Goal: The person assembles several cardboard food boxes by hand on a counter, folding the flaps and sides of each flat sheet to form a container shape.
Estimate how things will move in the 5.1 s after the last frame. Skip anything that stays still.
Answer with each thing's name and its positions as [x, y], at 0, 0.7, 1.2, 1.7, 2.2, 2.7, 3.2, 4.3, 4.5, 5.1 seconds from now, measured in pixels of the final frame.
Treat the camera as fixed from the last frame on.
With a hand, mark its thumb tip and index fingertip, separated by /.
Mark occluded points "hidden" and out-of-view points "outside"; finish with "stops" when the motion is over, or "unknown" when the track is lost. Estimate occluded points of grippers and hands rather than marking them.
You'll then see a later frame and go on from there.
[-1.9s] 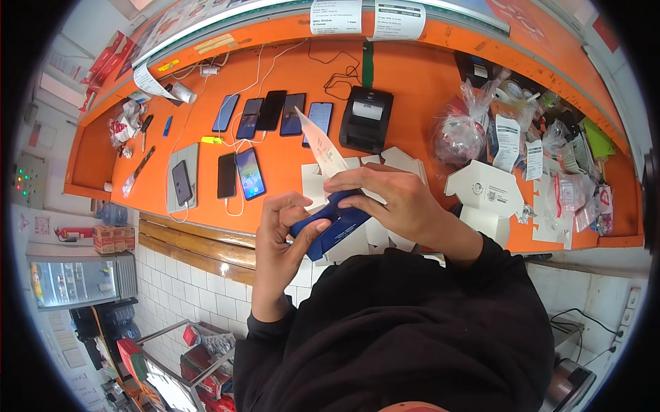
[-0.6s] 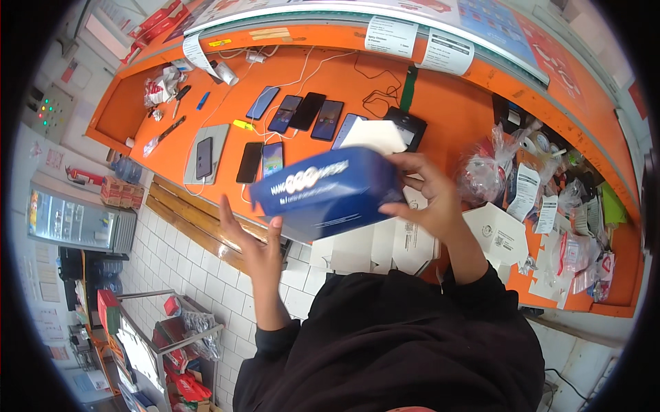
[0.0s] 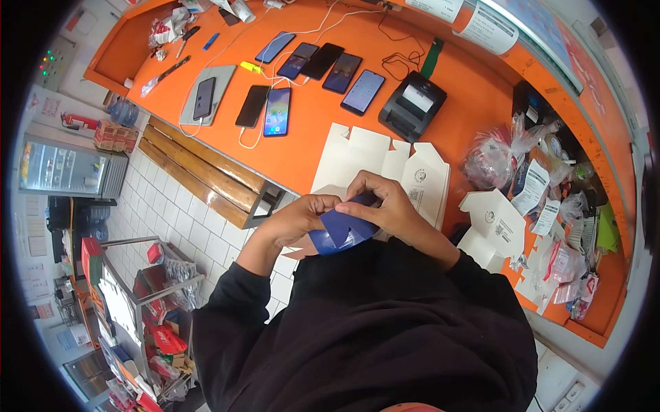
blue and white cardboard food box: [338, 229] [351, 202] [352, 204] [368, 163] [385, 196] [405, 224] [469, 211] [492, 240] stops
stack of folded cardboard boxes: [489, 235] [489, 235] [489, 235] [489, 235] [489, 235] [489, 235] [489, 235] [489, 235] [452, 237] [449, 237]
left hand: [339, 224]/[349, 214] [331, 213]/[339, 196] [341, 217]/[336, 203] [344, 203]/[339, 174] [329, 188]/[326, 185] [365, 198]/[366, 194] [414, 173]/[407, 164] [432, 262]/[441, 247] [432, 264]/[444, 251] [433, 245]/[448, 235]
right hand: [345, 205]/[353, 195] [366, 193]/[386, 199] [365, 206]/[393, 201] [362, 181]/[373, 184] [343, 264]/[349, 251] [418, 222]/[413, 197] [499, 219]/[529, 206] [495, 258]/[509, 263] [455, 256]/[461, 260] [444, 260]/[454, 253]

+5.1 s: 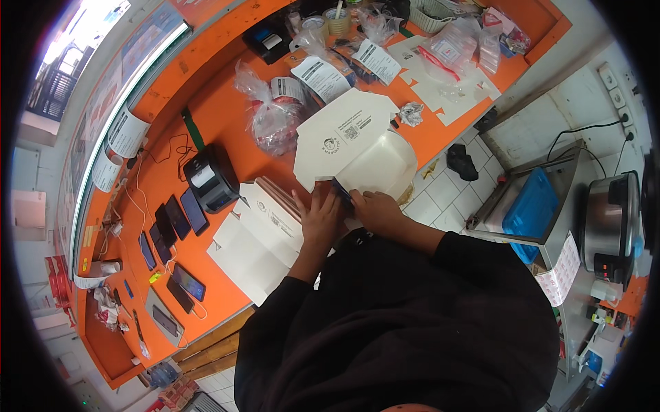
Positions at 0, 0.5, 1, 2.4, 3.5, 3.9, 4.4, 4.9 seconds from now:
stack of folded cardboard boxes: [342, 193] [344, 195] [334, 189] [334, 194] [328, 208] stops
blue and white cardboard food box: [261, 239] [261, 239] [261, 239] [261, 239] [266, 243] [252, 265] [262, 254] [254, 260]
stack of flat cardboard sheets: [264, 238] [264, 238] [264, 238] [264, 238] [261, 251] [243, 276] [249, 270] [236, 281]
left hand: [341, 214]/[337, 195] [336, 210]/[333, 193] [329, 210]/[328, 194] [325, 179]/[317, 176] [236, 273]/[241, 265] [221, 284]/[219, 269] [232, 265]/[220, 254] [242, 266]/[228, 253]
right hand: [358, 211]/[357, 197] [361, 214]/[358, 199] [344, 209]/[347, 193] [388, 136]/[393, 134] [296, 290]/[274, 283] [294, 243]/[295, 212] [291, 247]/[295, 230] [273, 271]/[274, 255]

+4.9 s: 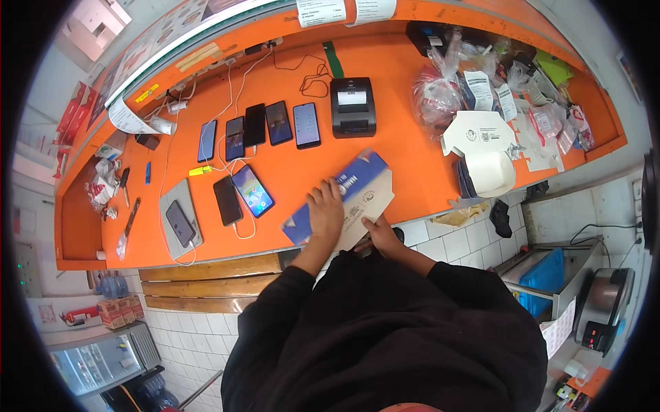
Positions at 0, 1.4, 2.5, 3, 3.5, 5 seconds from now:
blue and white cardboard food box: [345, 201] [307, 195] [304, 199] [309, 222] [299, 237] [310, 264]
stack of flat cardboard sheets: [348, 204] [314, 199] [294, 206] stops
left hand: [335, 200]/[329, 179] [281, 233]/[262, 215] [284, 265]/[280, 258] [272, 245]/[263, 243] [277, 259]/[260, 245] [303, 280]/[297, 252]
right hand: [363, 219]/[365, 206] [327, 242]/[321, 237] [316, 249]/[311, 245] [294, 227]/[296, 223] [344, 236]/[326, 213] [325, 260]/[307, 224]

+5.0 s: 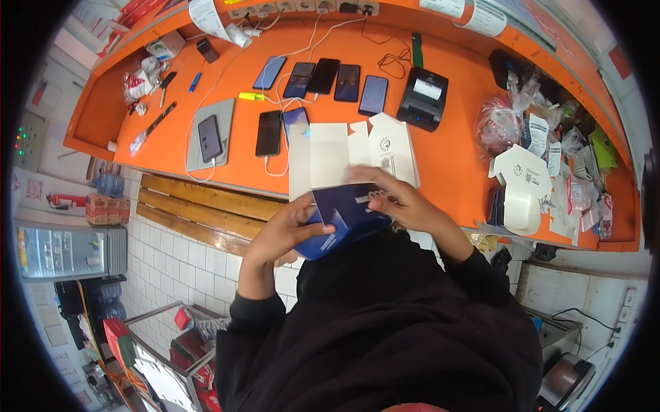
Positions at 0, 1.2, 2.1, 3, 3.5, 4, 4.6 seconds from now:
blue and white cardboard food box: [340, 218] [350, 211] [345, 158] [469, 158] [457, 152] stops
blue and white cardboard food box: [349, 154] [349, 154] [349, 154] [349, 154] [349, 154] [359, 168] [343, 181]
left hand: [327, 232]/[332, 202] [302, 252]/[302, 230] [306, 197]/[298, 188] [315, 227]/[315, 198] [297, 226]/[303, 215] [301, 220]/[301, 218] [296, 201]/[284, 195]
right hand: [361, 218]/[354, 178] [380, 180]/[401, 193] [337, 210]/[354, 210] [473, 146]/[470, 130] [350, 219]/[341, 206] [351, 213]/[351, 211] [341, 186]/[345, 181]

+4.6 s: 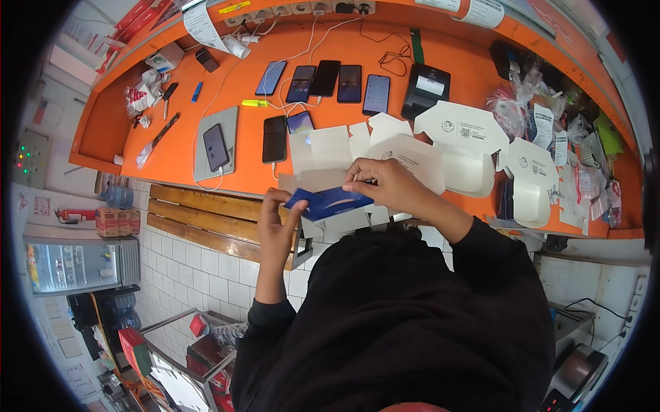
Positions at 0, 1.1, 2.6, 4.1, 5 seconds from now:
blue and white cardboard food box: [349, 196] [346, 195] [350, 227] [361, 241] [368, 218]
left hand: [306, 206]/[293, 200] [343, 217]/[331, 194] [348, 243]/[335, 216] [363, 256]/[358, 239] [359, 235]/[356, 219]
right hand: [349, 189]/[353, 184] [371, 195]/[370, 186] [374, 211]/[375, 203] [383, 243]/[387, 230] [380, 209]/[382, 198]

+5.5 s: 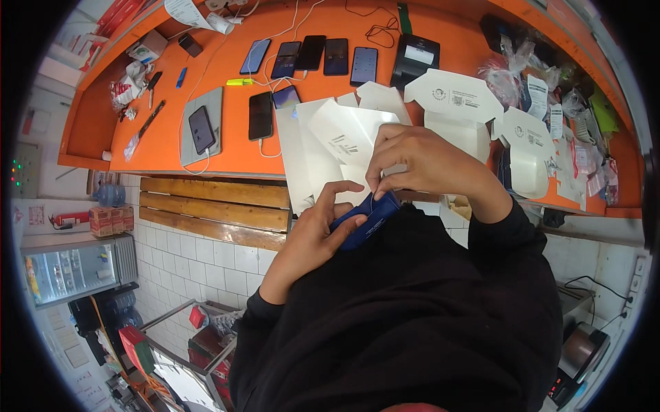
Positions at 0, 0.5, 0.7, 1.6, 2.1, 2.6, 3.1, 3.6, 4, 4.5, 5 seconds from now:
blue and white cardboard food box: [363, 201] [366, 211] [366, 217] [366, 226] [367, 229] [370, 226] [334, 155] [367, 204] [370, 200] [365, 214] [355, 204]
left hand: [363, 219]/[355, 191] [361, 224]/[353, 207] [360, 224]/[361, 220] [357, 225]/[368, 224] [357, 224]/[370, 221] [360, 225]/[370, 223] [258, 201]/[267, 176] [327, 194]/[323, 157] [340, 206]/[325, 197] [354, 211]/[348, 204] [338, 215]/[326, 210]
right hand: [384, 196]/[379, 187] [379, 199]/[377, 190] [378, 204]/[377, 195] [375, 211]/[373, 203] [376, 222]/[371, 212] [377, 236]/[358, 200] [411, 162]/[413, 124] [395, 192]/[394, 187] [382, 182]/[387, 185] [367, 197]/[374, 199] [372, 205]/[358, 173]

